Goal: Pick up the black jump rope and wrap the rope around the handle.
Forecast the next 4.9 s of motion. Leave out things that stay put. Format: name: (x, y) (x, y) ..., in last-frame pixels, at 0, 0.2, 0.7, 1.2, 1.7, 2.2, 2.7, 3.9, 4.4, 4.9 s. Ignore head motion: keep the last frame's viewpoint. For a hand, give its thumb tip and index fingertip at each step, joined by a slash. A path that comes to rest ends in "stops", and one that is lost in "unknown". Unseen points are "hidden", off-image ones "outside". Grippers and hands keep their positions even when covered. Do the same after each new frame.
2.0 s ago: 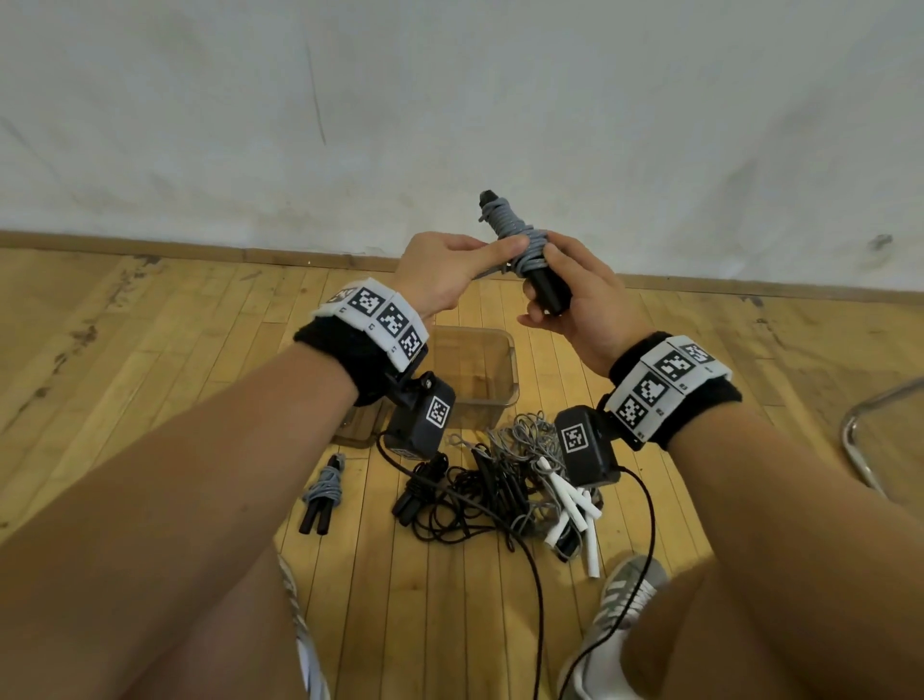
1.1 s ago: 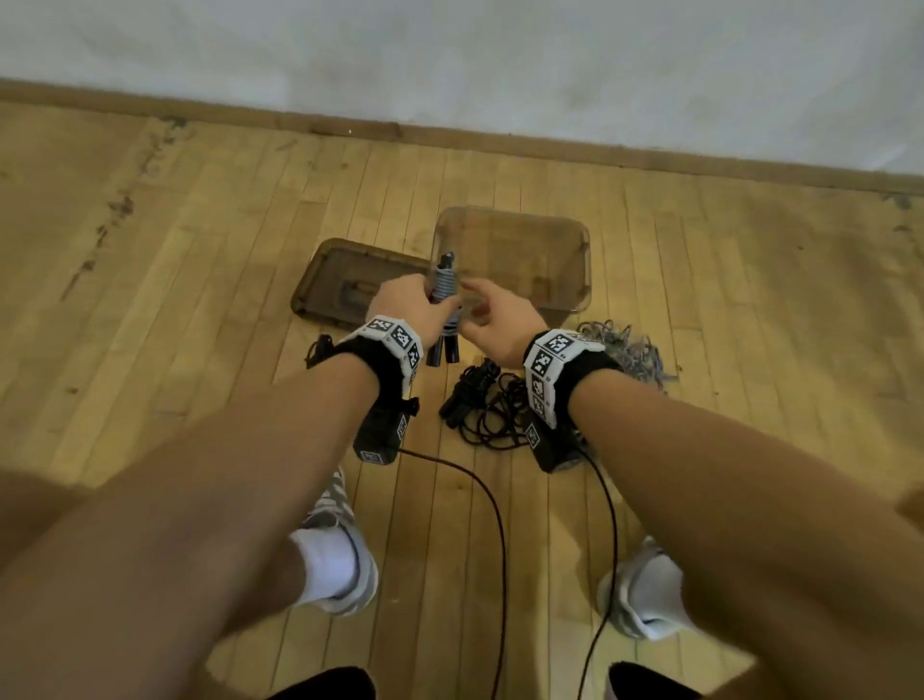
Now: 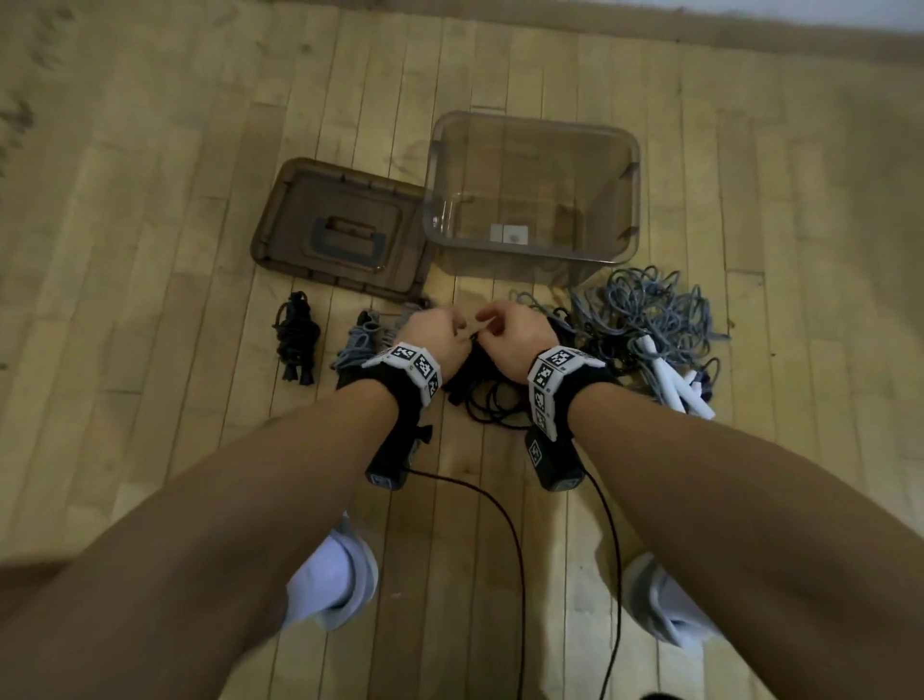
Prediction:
bundled black jump rope: (468, 365) (484, 347) (497, 333) (459, 345) (439, 360) stops
black jump rope with thick handles: (500, 393) (500, 393) (521, 394) (532, 386) (561, 371) (553, 359) (552, 338) hidden hidden hidden
left hand: (464, 336)/(457, 322) (493, 369)/(470, 339) (515, 363)/(481, 341) (476, 368)/(430, 349) (536, 346)/(526, 349) (545, 348)/(541, 360) (555, 307)/(541, 323) unknown
right hand: (480, 331)/(478, 318) (511, 348)/(506, 341) (525, 361)/(526, 347) (544, 374)/(561, 364) (578, 376)/(593, 372) (534, 386)/(544, 364) (533, 337)/(536, 317) outside unknown

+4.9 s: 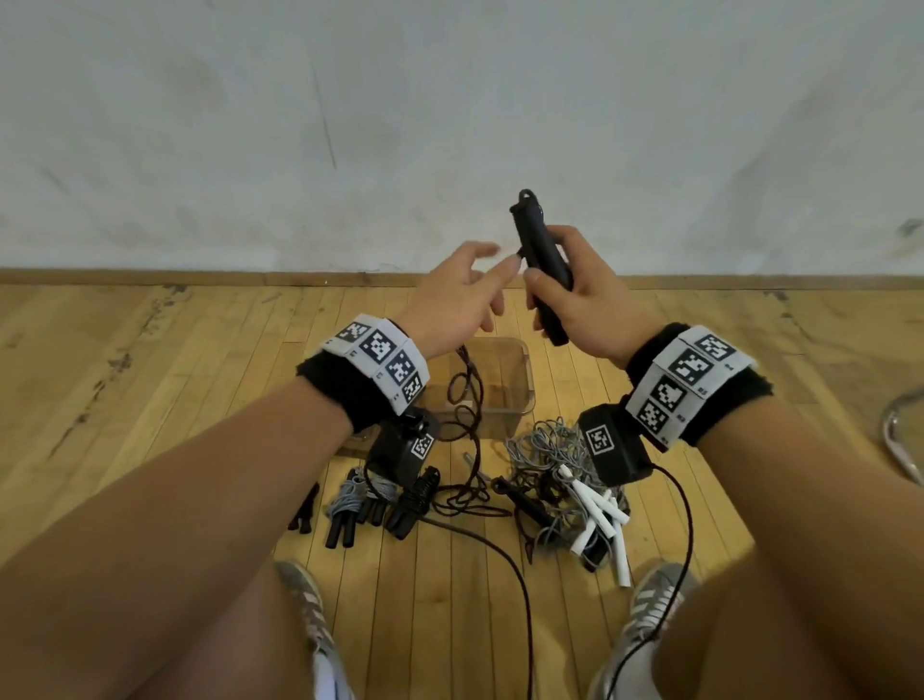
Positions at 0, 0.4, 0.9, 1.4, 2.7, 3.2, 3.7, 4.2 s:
black jump rope with thick handles: (541, 264) (524, 290) (493, 313) (515, 272) (522, 261) (546, 243) (527, 262) (499, 287)
left hand: (517, 255)/(509, 241) (518, 297)/(510, 304) (507, 275)/(471, 271) (482, 239)/(497, 262) (484, 251)/(503, 264) (505, 271)/(520, 251) (506, 254)/(519, 285) (493, 255)/(483, 285)
right hand: (528, 273)/(528, 239) (531, 306)/(520, 271) (503, 334)/(484, 311) (508, 284)/(498, 278) (520, 285)/(518, 280) (540, 263)/(538, 262) (540, 275)/(543, 222) (497, 322)/(510, 247)

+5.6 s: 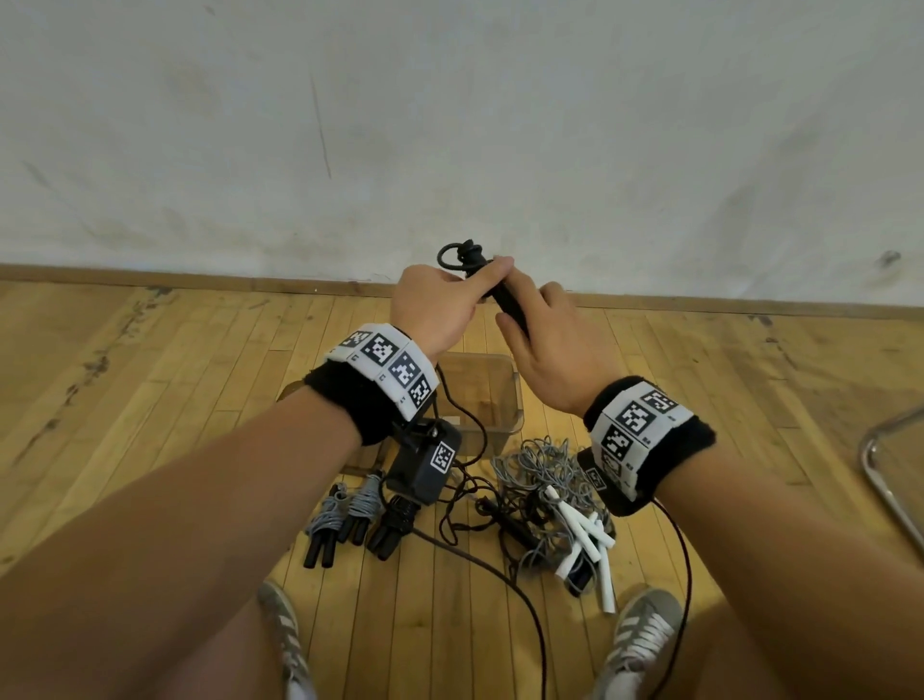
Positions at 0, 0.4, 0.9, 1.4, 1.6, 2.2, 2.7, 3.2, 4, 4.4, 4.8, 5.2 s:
black jump rope with thick handles: (497, 286) (511, 281) (524, 279) (526, 278) (520, 281) (511, 270) (501, 274) (503, 272) (514, 262) (499, 274) (510, 258) (520, 253)
left hand: (506, 254)/(481, 309) (499, 244)/(488, 289) (494, 275)/(507, 297) (503, 266)/(501, 305) (501, 272)/(505, 297) (480, 239)/(486, 278) (492, 223)/(480, 267) (476, 227)/(490, 272) (484, 261)/(495, 277) (487, 237)/(488, 279) (489, 246)/(495, 271) (498, 262)/(506, 282)
right hand: (503, 310)/(503, 260) (495, 305)/(501, 263) (512, 301)/(520, 254) (527, 308)/(536, 244) (522, 299)/(528, 246) (504, 294)/(524, 247) (519, 266)/(495, 299) (520, 276)/(504, 256) (530, 283)/(530, 241) (491, 312)/(514, 238) (514, 296)/(517, 253) (530, 290)/(538, 232)

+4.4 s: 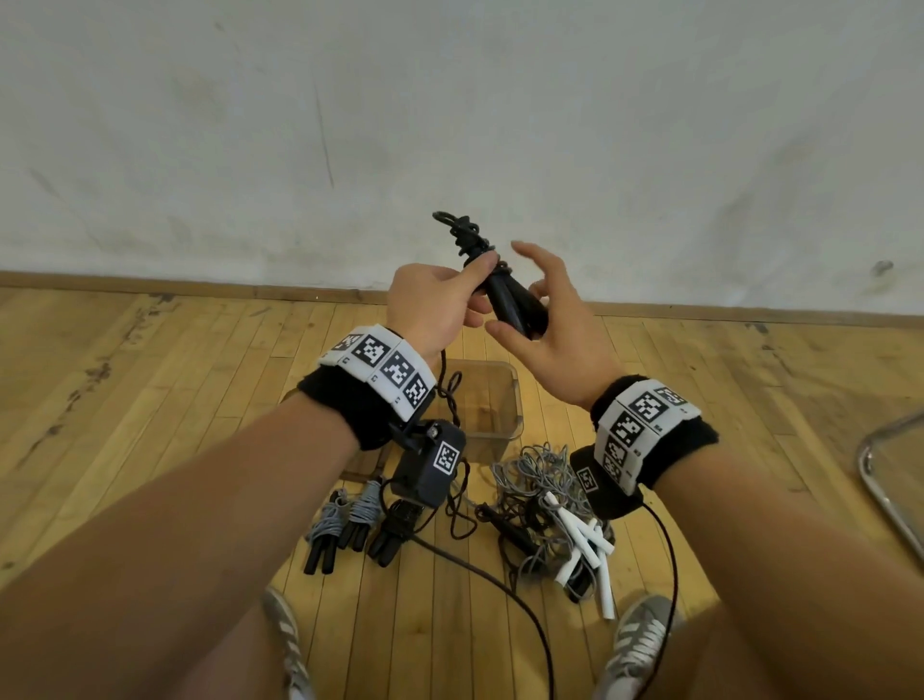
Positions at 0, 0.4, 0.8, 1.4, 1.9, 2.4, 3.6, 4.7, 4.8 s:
black jump rope with thick handles: (500, 283) (511, 268) (520, 262) (514, 273) (522, 270) (501, 268) (502, 269) (515, 270) (517, 274)
left hand: (488, 247)/(488, 288) (490, 256)/(496, 280) (498, 271)/(506, 290) (497, 254)/(498, 290) (500, 282)/(505, 294) (502, 257)/(498, 297) (503, 270)/(496, 306) (507, 261)/(515, 305) (509, 272)/(514, 311)
right hand: (492, 320)/(514, 248) (514, 304)/(517, 263) (530, 298)/(538, 242) (501, 306)/(511, 265) (524, 313)/(534, 252) (506, 297)/(516, 240) (517, 298)/(522, 250) (511, 306)/(517, 266) (508, 311)/(521, 262)

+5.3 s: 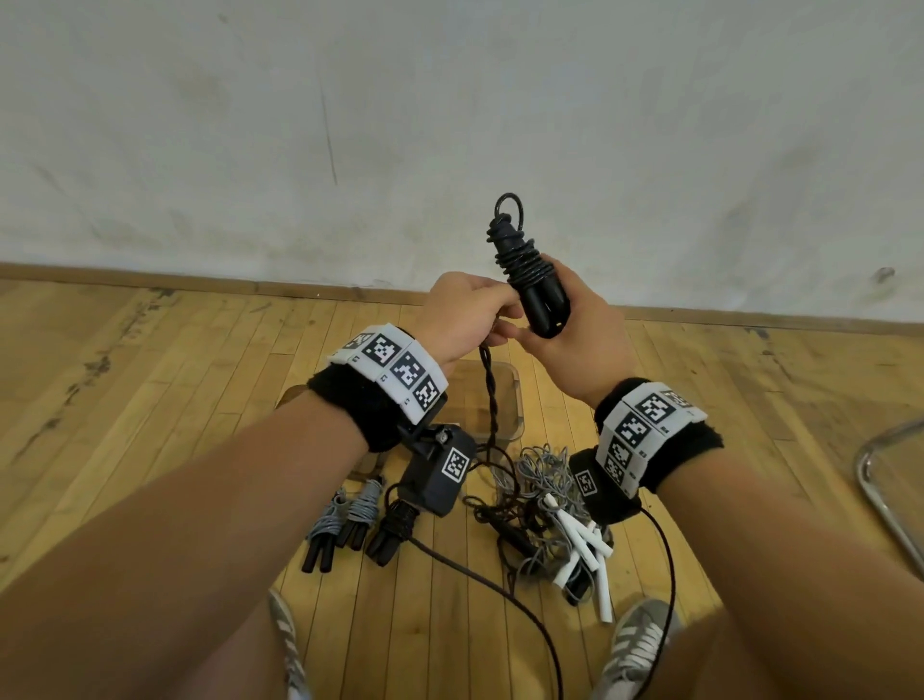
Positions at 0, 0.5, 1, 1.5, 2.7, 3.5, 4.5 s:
black jump rope with thick handles: (525, 273) (522, 275) (525, 265) (504, 269) (543, 264) (525, 274) (508, 270)
left hand: (513, 290)/(520, 301) (511, 269)/(516, 292) (505, 270)/(512, 292) (510, 255)/(507, 297) (523, 279)/(526, 312) (523, 259)/(512, 320) (511, 284)/(515, 306)
right hand: (511, 328)/(540, 252) (521, 305)/(518, 276) (536, 299)/(548, 253) (521, 289)/(526, 254) (539, 304)/(561, 250) (516, 304)/(514, 291) (544, 289)/(524, 258)

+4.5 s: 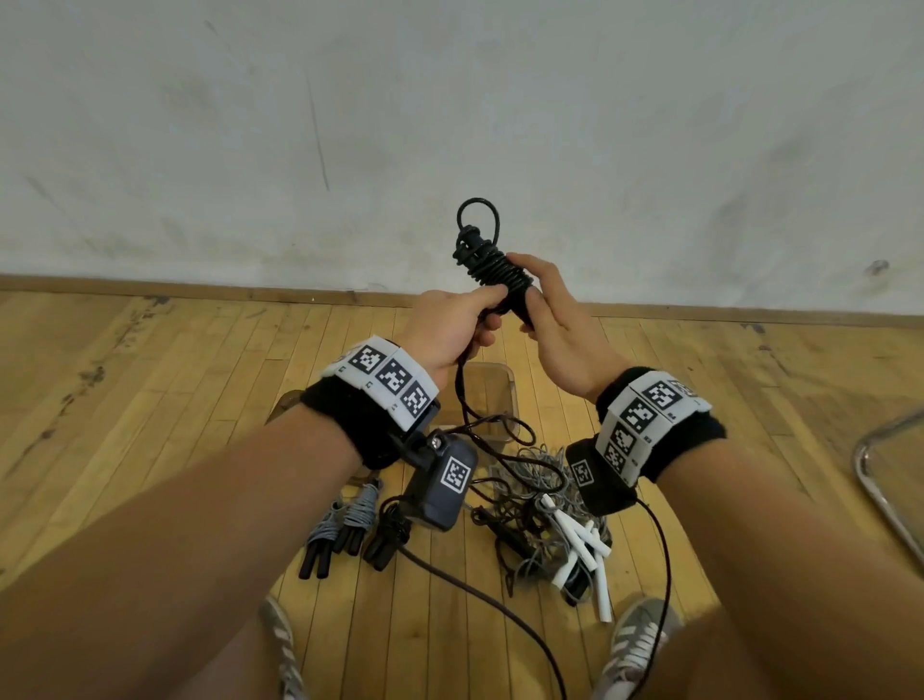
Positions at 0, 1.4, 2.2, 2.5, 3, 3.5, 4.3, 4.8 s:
black jump rope with thick handles: (495, 271) (529, 265) (508, 269) (520, 269) (501, 280) (492, 276) (535, 277) (491, 276)
left hand: (498, 286)/(503, 307) (506, 290)/(508, 305) (511, 280)/(502, 327) (509, 304)/(512, 307) (505, 265)/(515, 295) (502, 262)/(508, 314) (499, 320)/(514, 311) (477, 299)/(490, 304)
right hand: (532, 289)/(511, 259) (525, 294)/(543, 251) (503, 312)/(507, 290) (517, 310)/(543, 250) (513, 319)/(517, 265) (513, 304)/(504, 293) (547, 316)/(563, 275) (528, 294)/(514, 267)

